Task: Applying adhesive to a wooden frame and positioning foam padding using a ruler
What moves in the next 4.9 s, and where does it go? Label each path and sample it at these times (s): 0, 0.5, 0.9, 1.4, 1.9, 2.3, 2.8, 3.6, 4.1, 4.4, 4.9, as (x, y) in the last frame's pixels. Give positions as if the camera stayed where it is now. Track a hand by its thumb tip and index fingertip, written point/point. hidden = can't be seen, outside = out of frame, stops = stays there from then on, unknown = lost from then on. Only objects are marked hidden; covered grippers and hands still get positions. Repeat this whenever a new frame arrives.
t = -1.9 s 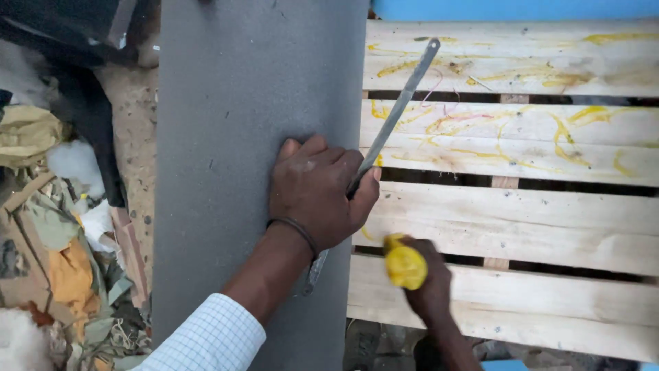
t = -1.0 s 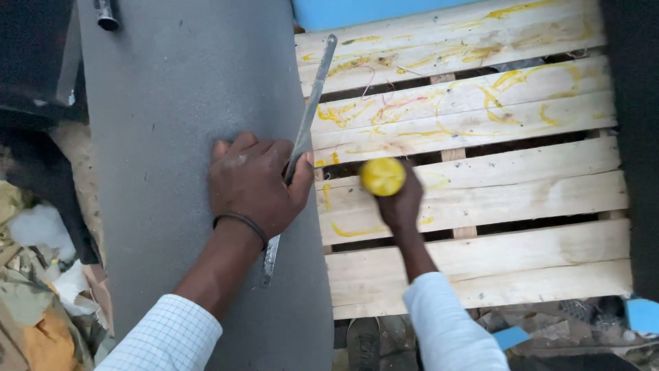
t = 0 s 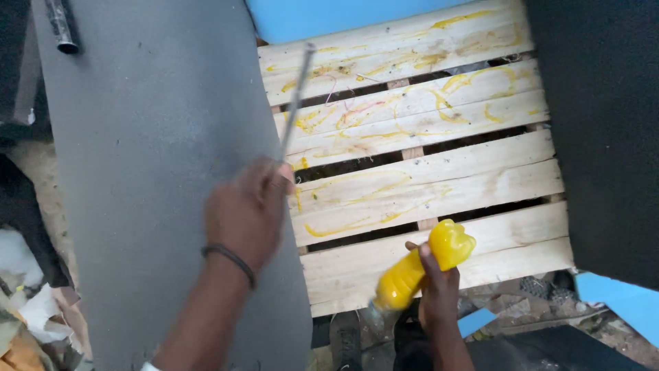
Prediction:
yellow plastic glue bottle: (422, 266) (399, 261) (392, 290) (338, 324) (351, 331) (339, 340) (480, 313) (538, 304) (554, 294) (608, 262) (489, 268)
thin metal ruler-like blade: (282, 157) (374, 246) (274, 284) (260, 289) (286, 284) (305, 287) (312, 292) (384, 309) (436, 299) (433, 306) (414, 314)
left hand: (283, 170)/(283, 192) (418, 287)/(386, 244) (285, 284)/(307, 282) (264, 291)/(285, 269) (291, 300)/(302, 280) (312, 304)/(320, 294) (322, 300)/(332, 299) (400, 319)/(396, 310) (452, 314)/(452, 310) (458, 320)/(455, 333) (425, 314)/(435, 317)
right hand: (423, 250)/(422, 248) (383, 291)/(392, 259) (370, 300)/(382, 281) (331, 331)/(333, 304) (348, 334)/(344, 316) (332, 342)/(333, 326) (463, 311)/(489, 306) (522, 299)/(541, 297) (535, 292)/(551, 294) (587, 254)/(611, 247) (473, 264)/(481, 248)

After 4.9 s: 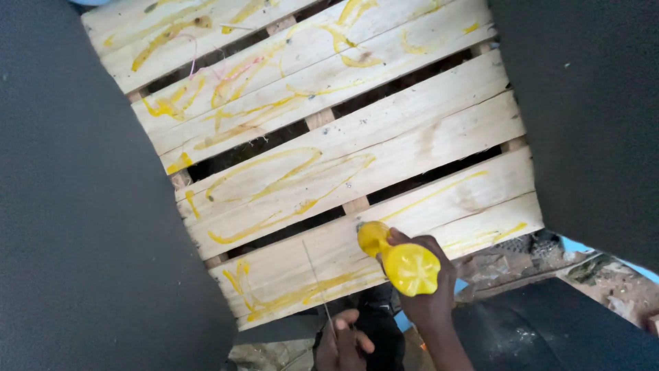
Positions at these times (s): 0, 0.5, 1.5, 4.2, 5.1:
yellow plastic glue bottle: (401, 259) (305, 281) (515, 211) (510, 27) (457, 117)
thin metal ruler-like blade: (329, 317) (267, 331) (273, 331) (317, 265) (339, 277)
left hand: (339, 318)/(358, 314) (275, 324)/(295, 315) (280, 321)/(307, 318) (338, 93)/(367, 104) (347, 290)/(372, 289)
right hand: (383, 255)/(390, 234) (303, 282)/(299, 262) (484, 217)/(514, 209) (476, 49)/(501, 25) (428, 129)/(462, 111)

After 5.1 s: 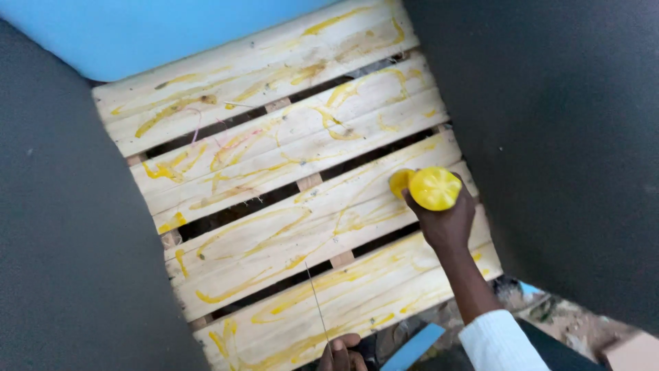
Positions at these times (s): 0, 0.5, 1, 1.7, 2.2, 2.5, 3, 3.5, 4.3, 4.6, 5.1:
yellow plastic glue bottle: (425, 187) (402, 212) (384, 212) (308, 121) (356, 101) (222, 174) (211, 193) (283, 231) (234, 250) (194, 322) (198, 304)
thin metal ruler-like blade: (325, 332) (308, 303) (294, 313) (245, 327) (206, 340) (172, 351) outside (85, 312) outside outside outside
left hand: (334, 345)/(357, 343) (322, 306)/(346, 307) (304, 316)/(330, 314) (257, 331)/(284, 326) unknown
right hand: (403, 196)/(428, 181) (394, 222)/(406, 199) (377, 222)/(391, 207) (294, 132)/(316, 113) (334, 117)/(351, 98) (212, 187)/(231, 160) (193, 203)/(216, 190) (264, 231)/(286, 208) (214, 274)/(243, 245) (189, 327)/(202, 302) (188, 312)/(203, 286)

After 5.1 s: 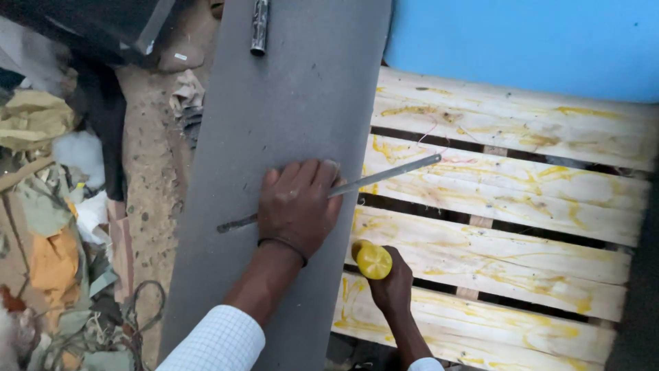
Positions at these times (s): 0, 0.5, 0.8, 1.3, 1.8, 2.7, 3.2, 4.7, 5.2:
yellow plastic glue bottle: (371, 259) (405, 172) (449, 190) (416, 196) (575, 190) (407, 108) (501, 99) (447, 238) (375, 251)
thin metal ruler-like blade: (332, 192) (338, 195) (343, 197) (329, 198) (328, 198) (338, 196) (338, 207) (329, 188) (326, 187)
left hand: (338, 182)/(332, 178) (348, 181)/(336, 179) (349, 187)/(338, 180) (345, 185)/(334, 181) (341, 182)/(336, 177) (345, 183)/(340, 173) (346, 207)/(341, 179) (339, 181)/(327, 174) (327, 186)/(326, 176)
right hand: (363, 260)/(379, 249) (397, 178)/(418, 166) (439, 203)/(456, 190) (410, 197)/(425, 191) (545, 189)/(574, 187) (393, 114)/(417, 104) (481, 101)/(501, 98) (436, 237)/(452, 235) (366, 258)/(390, 247)

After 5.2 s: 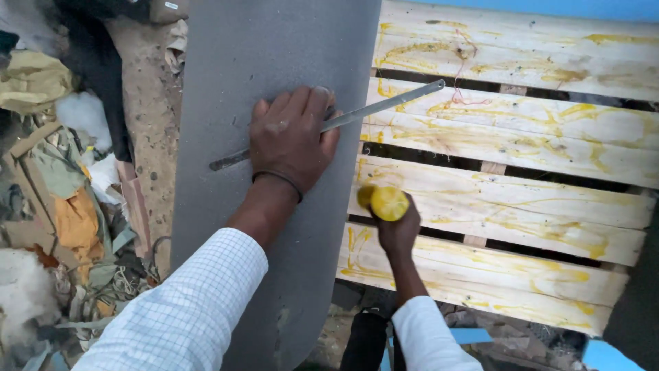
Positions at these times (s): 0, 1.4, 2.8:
yellow plastic glue bottle: (383, 201) (404, 277) (490, 302)
thin metal ruler-like blade: (327, 125) (324, 125) (442, 267)
left hand: (329, 123)/(327, 111) (329, 120)/(327, 109) (455, 266)/(442, 270)
right hand: (374, 208)/(398, 197) (396, 278)/(405, 273) (491, 304)/(503, 296)

